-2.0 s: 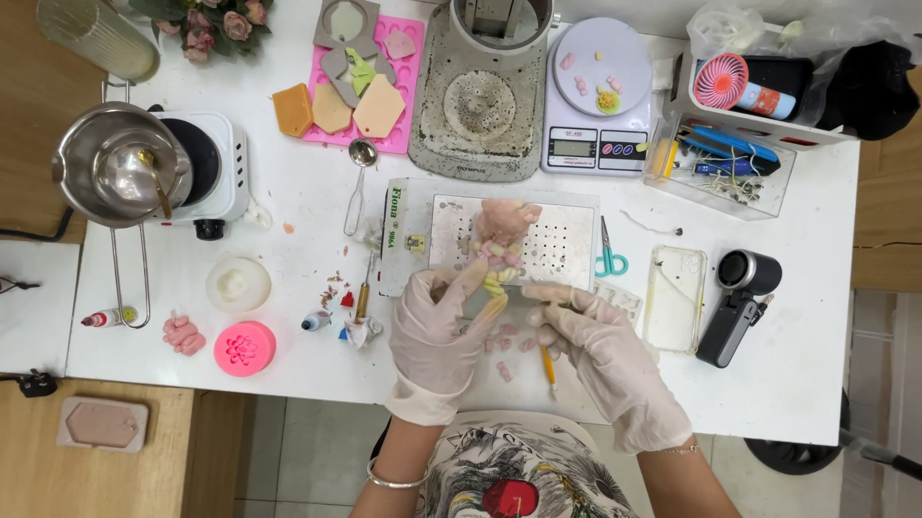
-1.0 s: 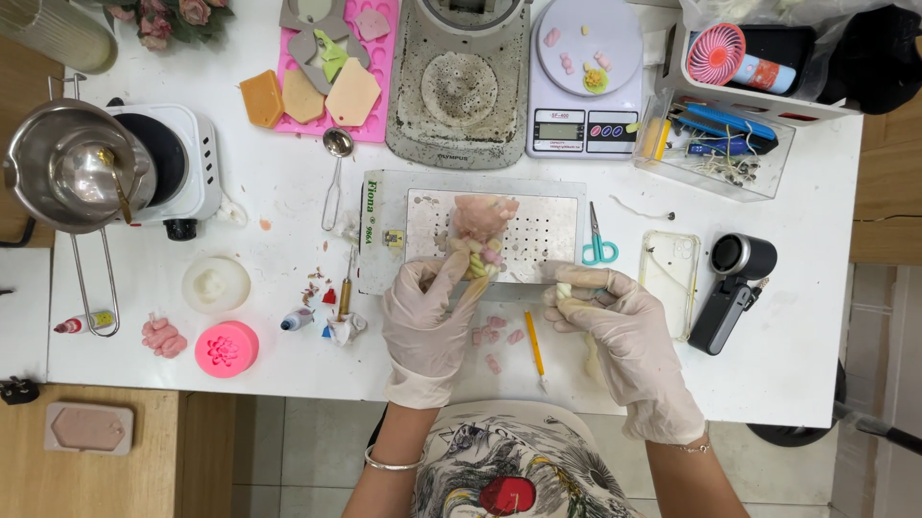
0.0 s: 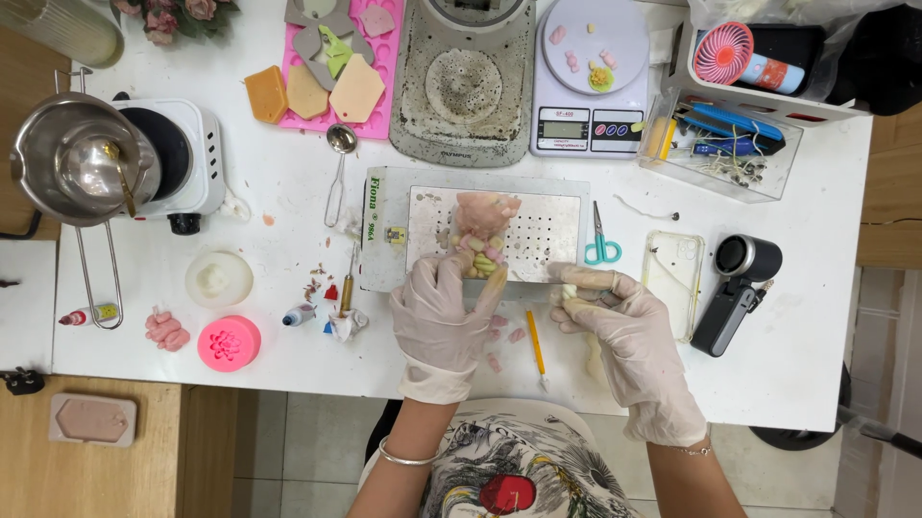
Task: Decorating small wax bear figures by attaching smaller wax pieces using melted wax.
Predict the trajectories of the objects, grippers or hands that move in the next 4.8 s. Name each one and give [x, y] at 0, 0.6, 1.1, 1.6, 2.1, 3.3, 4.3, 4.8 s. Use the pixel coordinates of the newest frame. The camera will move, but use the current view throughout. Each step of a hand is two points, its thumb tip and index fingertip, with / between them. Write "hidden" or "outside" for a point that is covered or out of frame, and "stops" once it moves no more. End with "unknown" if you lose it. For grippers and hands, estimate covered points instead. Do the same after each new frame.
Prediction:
small lime-green wax piece: [484, 265] [483, 264] [481, 263] [479, 262] [482, 261] [480, 259] [411, 288] [376, 353]
small cream-white wax piece: [569, 291] [570, 290] [569, 291] [570, 291] [545, 298] [556, 295] [556, 319] [543, 320]
left hand: [500, 278]/[469, 263] [488, 285]/[475, 268] [480, 282]/[467, 263] [479, 280]/[466, 261] [478, 281]/[467, 264] [486, 278]/[468, 265] [416, 302]/[405, 293] [369, 358]/[372, 357]
right hand: [572, 303]/[570, 278] [573, 303]/[570, 278] [573, 303]/[570, 278] [574, 302]/[571, 279] [549, 305]/[547, 286] [559, 304]/[557, 283] [558, 331]/[558, 308] [530, 332]/[532, 318]

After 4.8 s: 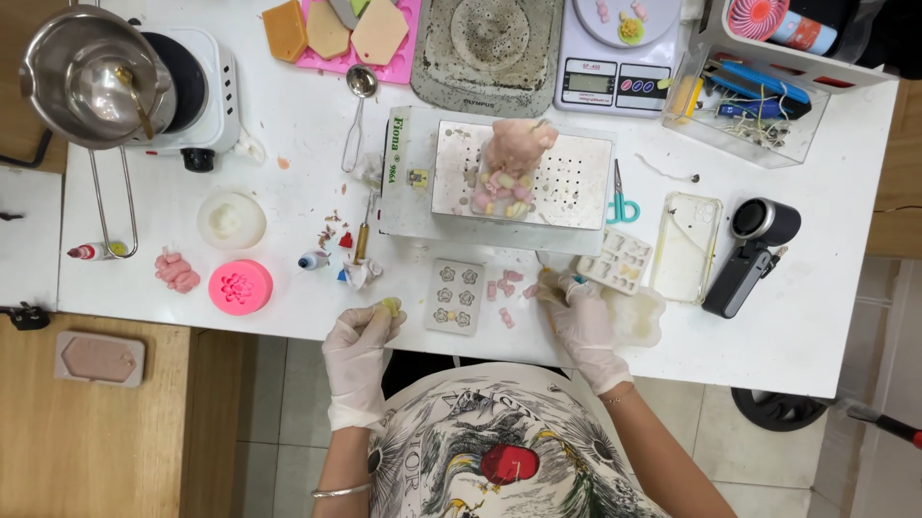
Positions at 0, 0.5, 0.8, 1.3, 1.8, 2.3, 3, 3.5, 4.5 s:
gold long-handled spoon: [138, 107] [138, 107] [138, 107] [138, 107] [138, 107] [138, 107] [138, 107] [141, 99] [176, 111]
small lime-green wax piece: [390, 305] [399, 312] [415, 303] stops
small pale yellow wax piece: [451, 315] [453, 322] [455, 326] [495, 221] [493, 205] [498, 211] stops
left hand: [383, 310]/[385, 310] [403, 319]/[390, 305] [412, 308]/[412, 298] [409, 314]/[399, 286] [408, 309]/[402, 286] [414, 306]/[407, 286] [126, 262]/[9, 245] [142, 183]/[159, 194] [150, 198]/[163, 207]
right hand: [542, 294]/[544, 281] [450, 327]/[449, 306] [459, 327]/[465, 311] [501, 242]/[516, 227] [512, 266]/[504, 206] [495, 239]/[505, 195] [331, 300]/[344, 237] [139, 123]/[161, 99] [206, 110]/[188, 111]

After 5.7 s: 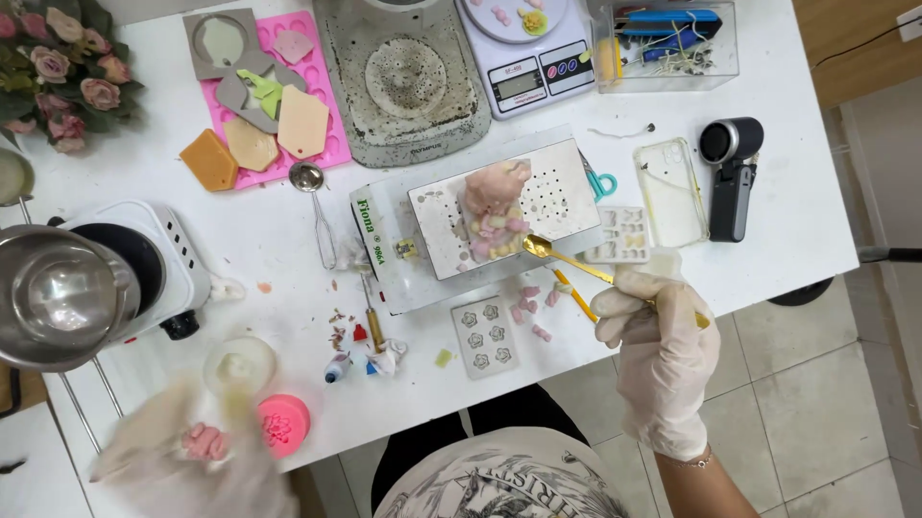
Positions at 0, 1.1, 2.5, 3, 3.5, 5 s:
gold long-handled spoon: [598, 275] [593, 291] [592, 295] [591, 296] [592, 303] [590, 304]
left hand: [310, 371]/[261, 359] [521, 281]/[479, 241] [516, 287]/[475, 248] [517, 286]/[478, 250] [526, 281]/[499, 249] [526, 272]/[509, 242]
right hand: [679, 284]/[631, 283] [651, 309]/[612, 305] [641, 326]/[610, 314] [636, 327]/[612, 316] [629, 336]/[608, 325] [640, 330]/[618, 331]

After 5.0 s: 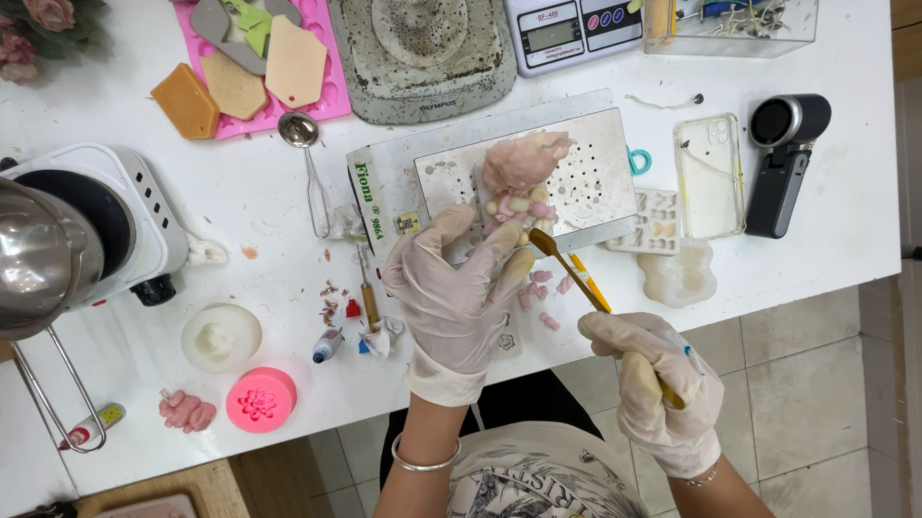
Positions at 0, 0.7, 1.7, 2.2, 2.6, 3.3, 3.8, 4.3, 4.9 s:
gold long-handled spoon: [599, 302] [601, 305] [593, 306] [589, 312] [592, 320] [573, 306] [573, 314] [575, 319] [579, 360]
left hand: [530, 259]/[513, 224] [524, 261]/[495, 226] [478, 306]/[444, 272] [476, 306]/[443, 272] [469, 304]/[434, 276] [444, 321]/[408, 291] [444, 321]/[407, 289] [443, 319]/[410, 289] [405, 365]/[376, 339]
right hand: [655, 339]/[629, 336] [642, 349]/[635, 344] [606, 350]/[603, 325] [614, 354]/[610, 352] [612, 365]/[611, 356] [583, 351]/[582, 333] [583, 359]/[578, 335] [588, 365]/[582, 345] [585, 414]/[577, 373]

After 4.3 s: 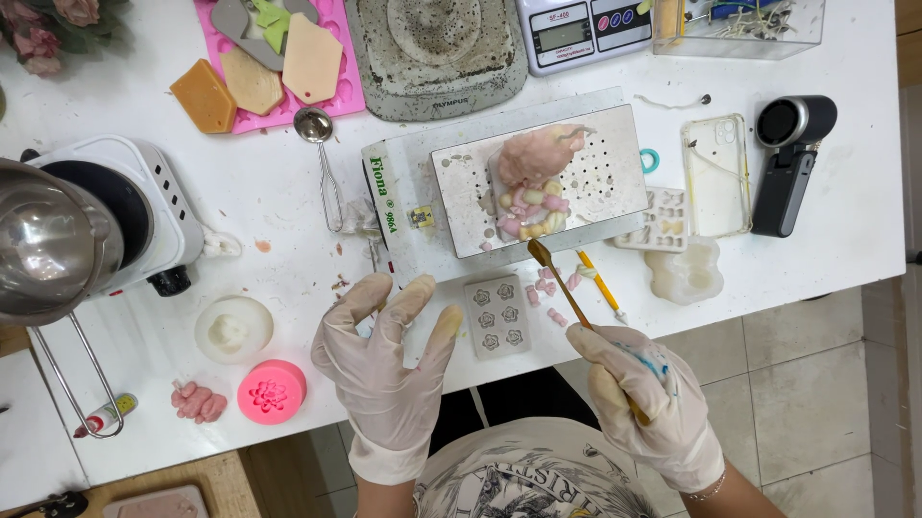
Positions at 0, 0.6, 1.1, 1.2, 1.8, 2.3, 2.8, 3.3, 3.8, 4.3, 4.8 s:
gold long-handled spoon: [582, 319] [586, 359] [666, 423] [696, 424] [696, 438] [740, 394] [776, 353] [775, 330] [773, 322] [770, 320] [766, 316]
small lime-green wax piece: [451, 338] [451, 338] [451, 338] [451, 338] [456, 332] [462, 326] [519, 245] [522, 231] [526, 220] [529, 219] [541, 223]
left hand: [453, 317]/[421, 287] [414, 363]/[387, 337] [449, 375]/[430, 343] [462, 362]/[444, 331] [438, 323]/[433, 312] [476, 341]/[456, 306] [539, 261]/[510, 222] [540, 243]/[514, 210] [551, 233]/[518, 202] [551, 236]/[517, 197] [560, 265]/[489, 209]
right hand: [595, 364]/[589, 344] [592, 413]/[585, 371] [687, 474]/[665, 445] [726, 475]/[694, 440] [740, 484]/[701, 450] [801, 434]/[747, 403] [851, 387]/[783, 357] [852, 363]/[779, 338] [845, 348]/[780, 330] [839, 342]/[777, 328] [838, 342]/[776, 325]

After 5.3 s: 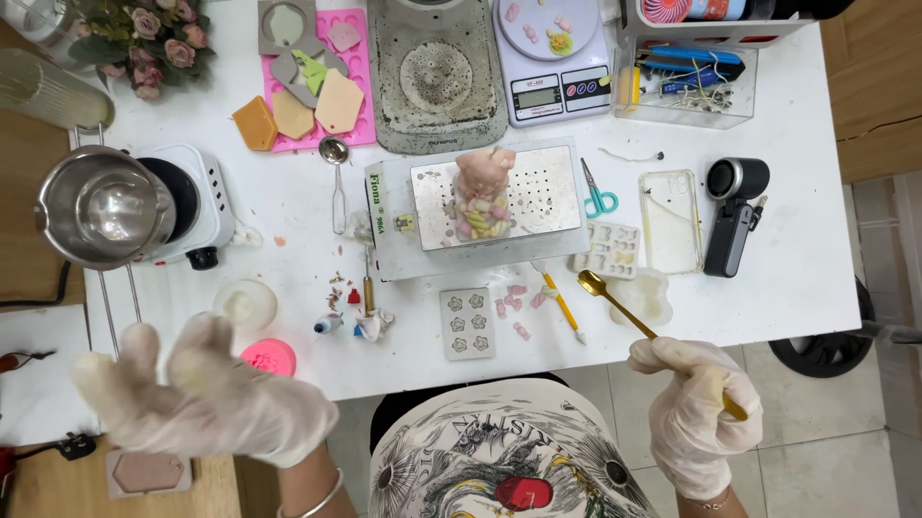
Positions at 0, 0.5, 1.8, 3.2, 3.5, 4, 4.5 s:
gold long-handled spoon: [654, 337] [438, 393] hidden [566, 340] stops
left hand: [177, 337]/[150, 346] outside [450, 278]/[418, 231] [496, 230]/[450, 228] [497, 231]/[451, 220] [488, 234]/[454, 221] [483, 231]/[451, 217]
right hand: [709, 362]/[666, 352] [453, 423]/[435, 389] [483, 385]/[485, 353] [567, 345]/[564, 334] [570, 343]/[571, 336] stops

